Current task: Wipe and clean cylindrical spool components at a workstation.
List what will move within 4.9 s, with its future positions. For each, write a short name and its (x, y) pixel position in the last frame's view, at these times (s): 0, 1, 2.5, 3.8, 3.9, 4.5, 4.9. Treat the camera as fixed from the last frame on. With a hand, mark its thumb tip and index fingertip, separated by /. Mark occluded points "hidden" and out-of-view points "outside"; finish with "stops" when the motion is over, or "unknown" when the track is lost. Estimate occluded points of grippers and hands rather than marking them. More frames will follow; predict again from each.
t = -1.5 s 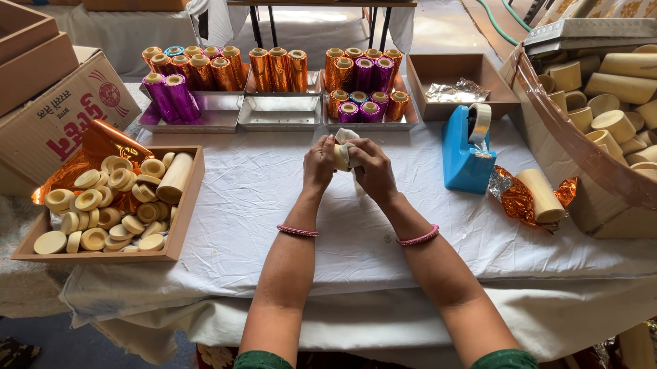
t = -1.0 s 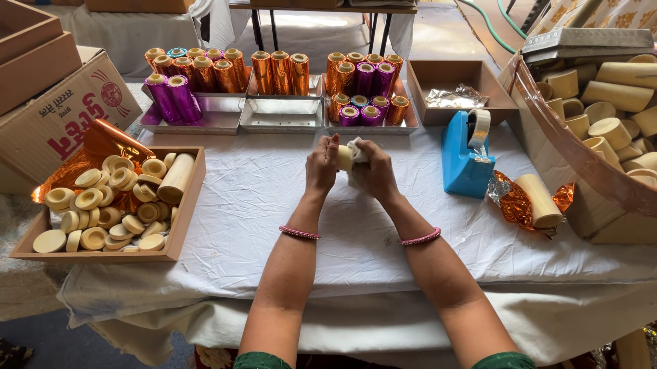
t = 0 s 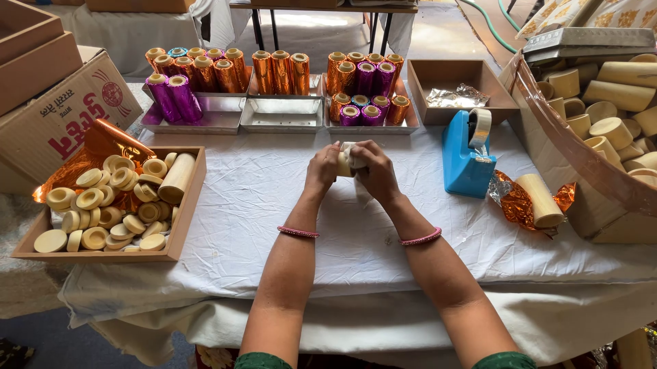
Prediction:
white wiping cloth: (355, 158) (357, 171) (351, 166) (356, 180) (353, 172) (352, 178) (353, 180)
right hand: (354, 165)/(352, 148) (353, 162)/(354, 146) (349, 152)/(358, 147) (352, 159)/(350, 141) (351, 160)/(347, 142) stops

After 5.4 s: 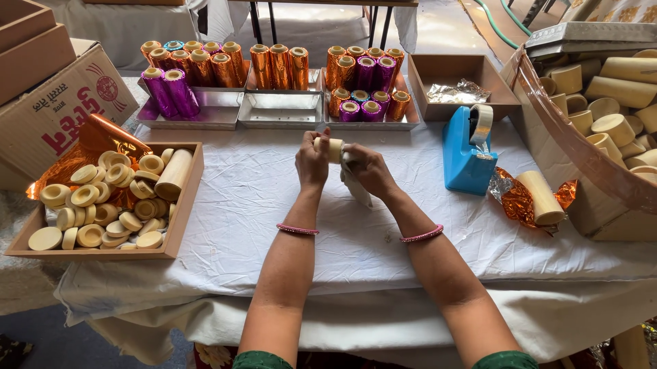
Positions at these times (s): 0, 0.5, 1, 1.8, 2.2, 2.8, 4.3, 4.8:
pale wooden cylindrical spool: (332, 150) (338, 158) (331, 150) (341, 155) (348, 154) (337, 165) (340, 154) (336, 151)
white wiping cloth: (352, 174) (349, 147) (348, 163) (348, 146) (354, 169) (341, 161) (353, 145) (350, 147)
left hand: (327, 129)/(324, 141) (328, 135)/(333, 149) (321, 129)/(319, 141) (331, 141)/(333, 144) (359, 156)/(344, 140) (341, 161)/(338, 143) (347, 159)/(339, 135) (345, 157)/(334, 137)
right hand: (347, 158)/(342, 151) (343, 159)/(340, 145) (351, 156)/(346, 144) (340, 158)/(339, 144) (363, 150)/(355, 143) (340, 172)/(338, 162) (347, 153)/(348, 142) (349, 158)/(348, 147)

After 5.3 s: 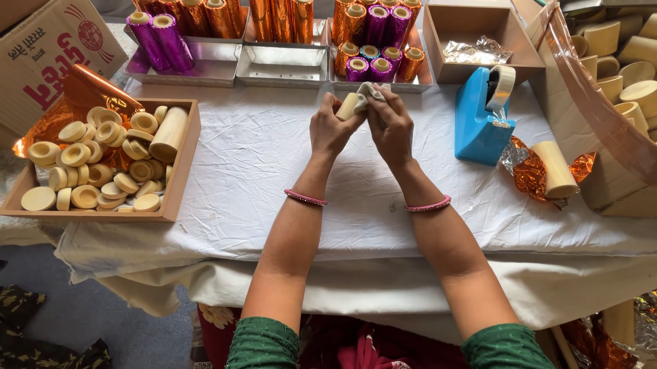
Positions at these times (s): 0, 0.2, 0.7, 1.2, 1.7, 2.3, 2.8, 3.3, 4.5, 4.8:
white wiping cloth: (368, 95) (354, 100) (361, 102) (363, 105) (356, 116) (353, 112) (351, 117) (348, 113) stops
left hand: (365, 111)/(342, 108) (346, 99)/(339, 92) (344, 96)/(354, 98) (347, 98)/(346, 99) (342, 95)/(349, 97) (337, 93)/(345, 92) (332, 92)/(339, 94) (328, 91)/(337, 95) (331, 93)/(339, 100) (339, 94)/(341, 99)
right hand: (368, 107)/(367, 95) (352, 119)/(348, 109) (353, 118)/(355, 109) (362, 112)/(363, 95) (353, 116)/(353, 103) (355, 116)/(350, 104) (351, 122)/(351, 115) (344, 128)/(342, 121) (347, 125)/(346, 119) (348, 123)/(347, 115)

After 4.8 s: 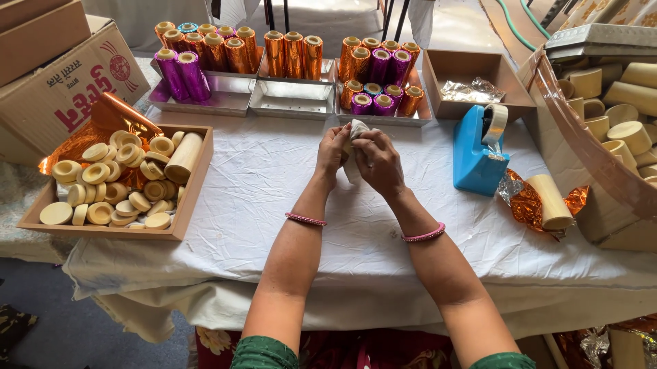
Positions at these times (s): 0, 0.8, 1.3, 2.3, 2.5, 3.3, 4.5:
left hand: (346, 125)/(349, 130) (339, 122)/(345, 124) (331, 119)/(341, 125) (342, 122)/(343, 125) (331, 119)/(336, 122) (332, 116)/(343, 120) (357, 145)/(353, 123)

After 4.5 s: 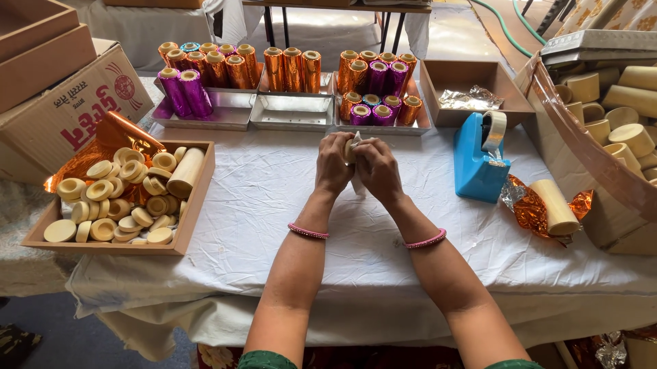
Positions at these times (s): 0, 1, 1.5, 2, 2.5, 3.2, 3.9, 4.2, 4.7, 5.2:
white wiping cloth: (357, 164) (360, 151) (358, 154) (359, 158) (361, 162) (356, 147) (356, 154) (360, 162) (358, 154) (360, 168)
left hand: (355, 157)/(351, 136) (355, 155)/(356, 138) (355, 156)/(357, 138) (355, 158)/(357, 139) (357, 159)/(358, 138) (344, 155)/(341, 130) (340, 132)/(339, 138) (336, 133)/(340, 147) (344, 139)/(349, 145) (341, 139)/(345, 148)
right hand: (352, 158)/(352, 155) (356, 165)/(356, 158) (353, 158)/(354, 153) (351, 169)/(352, 164) (357, 157)/(360, 152) (353, 169)/(344, 159) (356, 156)/(358, 143) (361, 156)/(367, 145) (360, 162)/(356, 142) (356, 162)/(355, 145)

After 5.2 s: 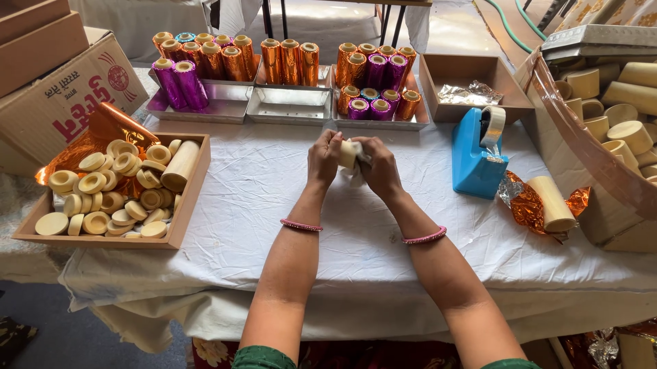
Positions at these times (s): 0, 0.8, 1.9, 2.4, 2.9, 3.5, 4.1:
white wiping cloth: (357, 162) (363, 158) (355, 164) (357, 164) (362, 154) (360, 154) (346, 150)
left hand: (338, 132)/(342, 142) (344, 135)/(338, 128) (329, 129)/(325, 117) (329, 126)/(312, 116) (345, 134)/(331, 111) (338, 132)/(329, 116) (328, 131)/(330, 127)
right hand: (353, 156)/(352, 139) (359, 157)/(357, 142) (352, 154)/(352, 138) (359, 161)/(350, 153) (361, 140)/(352, 140) (355, 142)/(350, 144) (345, 166)/(331, 151)

